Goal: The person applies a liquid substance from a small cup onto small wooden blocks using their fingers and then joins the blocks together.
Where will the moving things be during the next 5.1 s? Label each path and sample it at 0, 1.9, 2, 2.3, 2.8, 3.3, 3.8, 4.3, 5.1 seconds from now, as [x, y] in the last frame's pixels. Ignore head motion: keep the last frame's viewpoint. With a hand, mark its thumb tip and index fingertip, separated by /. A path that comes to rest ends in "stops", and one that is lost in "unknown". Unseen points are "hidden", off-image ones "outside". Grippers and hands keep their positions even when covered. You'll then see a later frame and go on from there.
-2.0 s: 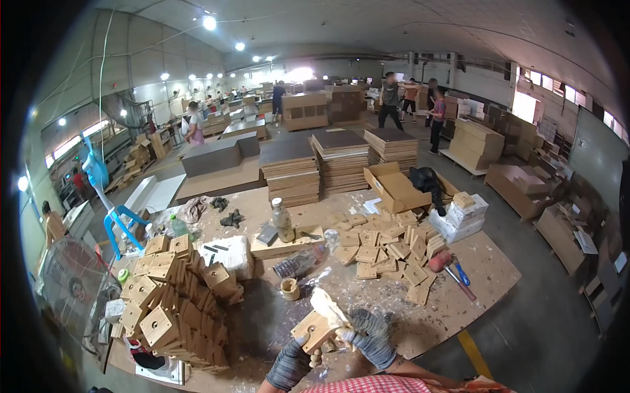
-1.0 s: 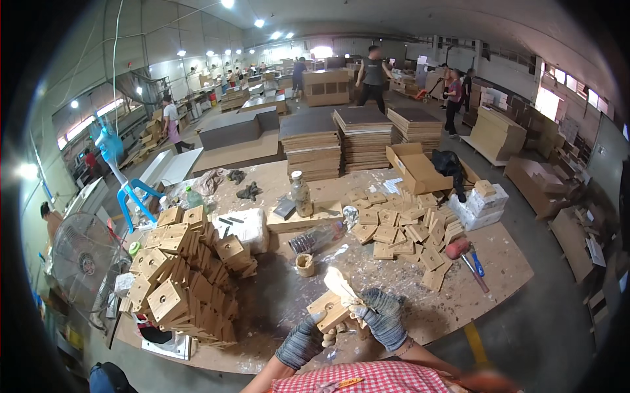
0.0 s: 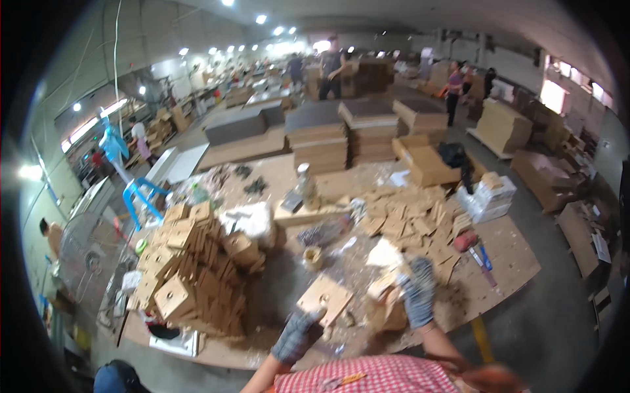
square wooden block with holes: [325, 299] [354, 275] [352, 276] [333, 282] [308, 273] [304, 277] [309, 283] [319, 277] [347, 282]
stained cream cloth rag: [387, 280] [376, 264] stops
small folded sandpaper piece: hidden hidden hidden hidden hidden [334, 299] [338, 304] [342, 287] [364, 263]
left hand: [321, 310]/[327, 313] [334, 303]/[328, 290] [336, 302]/[332, 292] [326, 284]/[330, 286] [300, 274]/[305, 276] [297, 279]/[301, 280] [301, 285]/[306, 286] [315, 281]/[315, 279] [349, 287]/[345, 281]
right hand: [398, 277]/[403, 266] [371, 282]/[367, 266] [369, 283]/[365, 266] [355, 290]/[349, 273] [346, 334]/[333, 326] [356, 299]/[347, 296] [343, 317]/[337, 316] [343, 294]/[338, 290] [367, 271]/[365, 258]

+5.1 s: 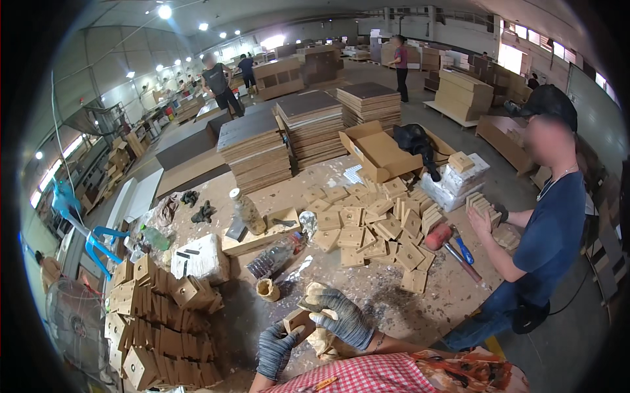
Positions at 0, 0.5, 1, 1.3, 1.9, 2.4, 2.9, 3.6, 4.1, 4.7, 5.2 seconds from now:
square wooden block with holes: [299, 324] [301, 321] [292, 321] [295, 323] [300, 325] [297, 322] [281, 315] [280, 314] [292, 311] [293, 310] [287, 309]
small folded sandpaper piece: [311, 306] [336, 295] [291, 317] [293, 314] [323, 296] [316, 304] [311, 309] [305, 319] [319, 308] [310, 321] [311, 318]
left hand: [302, 330]/[298, 322] [301, 327]/[296, 320] [301, 328]/[300, 325] [302, 328]/[300, 323] [296, 327]/[294, 320] [291, 323]/[292, 319] [279, 318]/[284, 311] [279, 319]/[282, 309] [279, 317]/[286, 310] [284, 318]/[289, 312] [280, 320]/[283, 313]
right hand: [316, 315]/[311, 299] [339, 286]/[327, 284] [304, 328]/[293, 312] [307, 327]/[297, 312] [329, 306]/[323, 291] [325, 315]/[314, 302] [324, 321]/[315, 307] [318, 331]/[308, 317] [329, 314]/[326, 299] [321, 331]/[313, 319] [321, 332]/[312, 316]

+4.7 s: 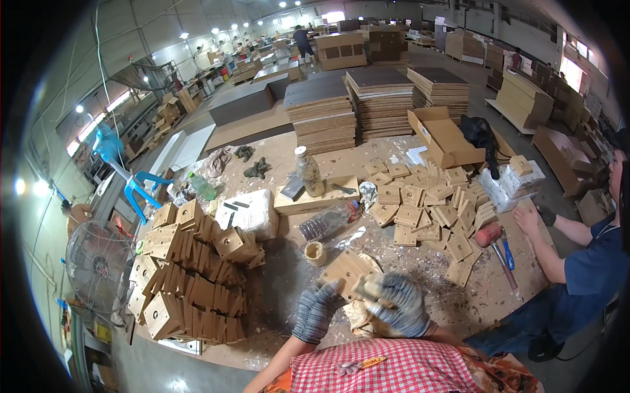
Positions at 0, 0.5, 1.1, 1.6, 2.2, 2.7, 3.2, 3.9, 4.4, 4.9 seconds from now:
square wooden block with holes: [346, 276] [341, 274] [350, 280] [349, 282] [354, 287] [351, 290] [355, 296] [342, 281] [322, 287] [313, 296]
small folded sandpaper piece: [365, 290] [366, 288] [383, 278] [389, 270] [389, 267] [360, 291] [374, 282] [392, 272] stops
left hand: [337, 283]/[341, 278] [333, 285]/[335, 278] [333, 284]/[343, 282] [332, 286]/[345, 283] [348, 298]/[341, 285] [354, 301]/[348, 284] [353, 300]/[348, 285] [331, 283]/[336, 275] [325, 285]/[333, 284] [324, 291]/[348, 286]
right hand: [373, 303]/[370, 288] [373, 304]/[368, 285] [388, 291]/[391, 275] [395, 282]/[396, 267] [392, 281]/[395, 263] [371, 303]/[368, 287] [379, 294]/[379, 279] [395, 285]/[397, 268] stops

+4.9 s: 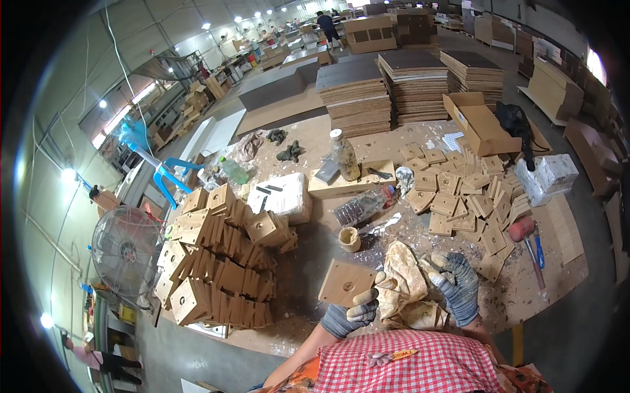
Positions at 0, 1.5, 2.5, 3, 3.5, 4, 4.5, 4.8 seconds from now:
square wooden block with holes: [346, 284] [263, 231] [258, 232] [264, 225] [263, 225] [260, 220] stops
small folded sandpaper piece: [432, 263] [429, 265] [429, 264] [428, 264] [428, 264] [437, 266] [478, 280] [479, 296]
left hand: [357, 279]/[382, 276] [258, 236]/[262, 236] [256, 238]/[256, 238] [253, 233]/[250, 234] [265, 227]/[276, 225] [261, 232]/[272, 226] [296, 290]/[304, 307] [313, 300]/[318, 316]
right hand: [434, 277]/[438, 262] [432, 280]/[436, 263] [431, 278]/[435, 263] [429, 278]/[433, 262] [431, 279]/[434, 263] [439, 280]/[442, 264] [482, 287]/[481, 281] [485, 302]/[483, 296]

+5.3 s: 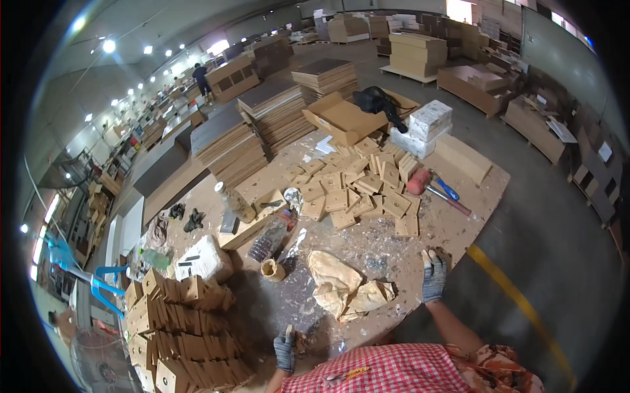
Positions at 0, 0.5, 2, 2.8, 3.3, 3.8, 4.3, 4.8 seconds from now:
small folded sandpaper piece: [431, 254] [429, 254] [427, 255] [427, 257] [337, 294] [339, 294] [339, 291] [343, 303]
square wooden block with holes: hidden hidden [329, 251] [353, 300] [340, 307] [338, 312] [324, 311] [318, 312]
left hand: [291, 326]/[299, 340] [326, 280]/[330, 289] [321, 248]/[328, 249] [348, 304]/[347, 299] [345, 309]/[344, 304] [336, 318]/[337, 316] [321, 316]/[328, 313] [306, 312]/[313, 305]
right hand: [427, 263]/[428, 254] [426, 264]/[425, 254] [426, 264]/[427, 254] [428, 261]/[427, 254] [353, 300]/[345, 286] [349, 302]/[343, 289] [348, 298]/[340, 287] [355, 310]/[345, 301]

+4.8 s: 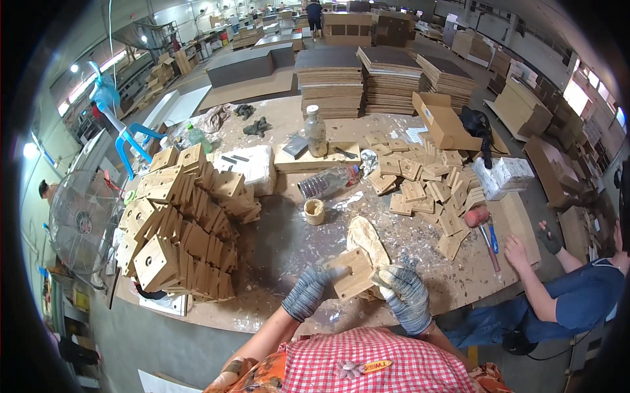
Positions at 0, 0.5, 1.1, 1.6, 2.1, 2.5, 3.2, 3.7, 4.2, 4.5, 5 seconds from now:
small folded sandpaper piece: [380, 278] [359, 291] [396, 269] [387, 268] [366, 278] [376, 268] [360, 296] [375, 282] [379, 281] [381, 283] [372, 288]
square wooden block with holes: [350, 273] [352, 264] [355, 274] [351, 269] [350, 263] [349, 265] [338, 258] [337, 274] [347, 276] [337, 273] [325, 267]
left hand: [343, 267]/[347, 265] [347, 262]/[353, 260] [348, 270]/[351, 268] [349, 275]/[352, 269] [349, 269]/[353, 265] [350, 271]/[352, 269] [334, 263]/[339, 258] [343, 281]/[344, 269] [342, 272]/[348, 272] [333, 269]/[340, 270] [323, 266]/[331, 267]
right hand: [386, 290]/[384, 277] [370, 304]/[362, 291] [394, 280]/[398, 264] [387, 283]/[391, 267] [375, 293]/[371, 280] [380, 281]/[378, 268] [367, 312]/[357, 300] [379, 295]/[378, 281] [381, 294]/[383, 280] [383, 295]/[381, 282] [376, 299]/[373, 287]

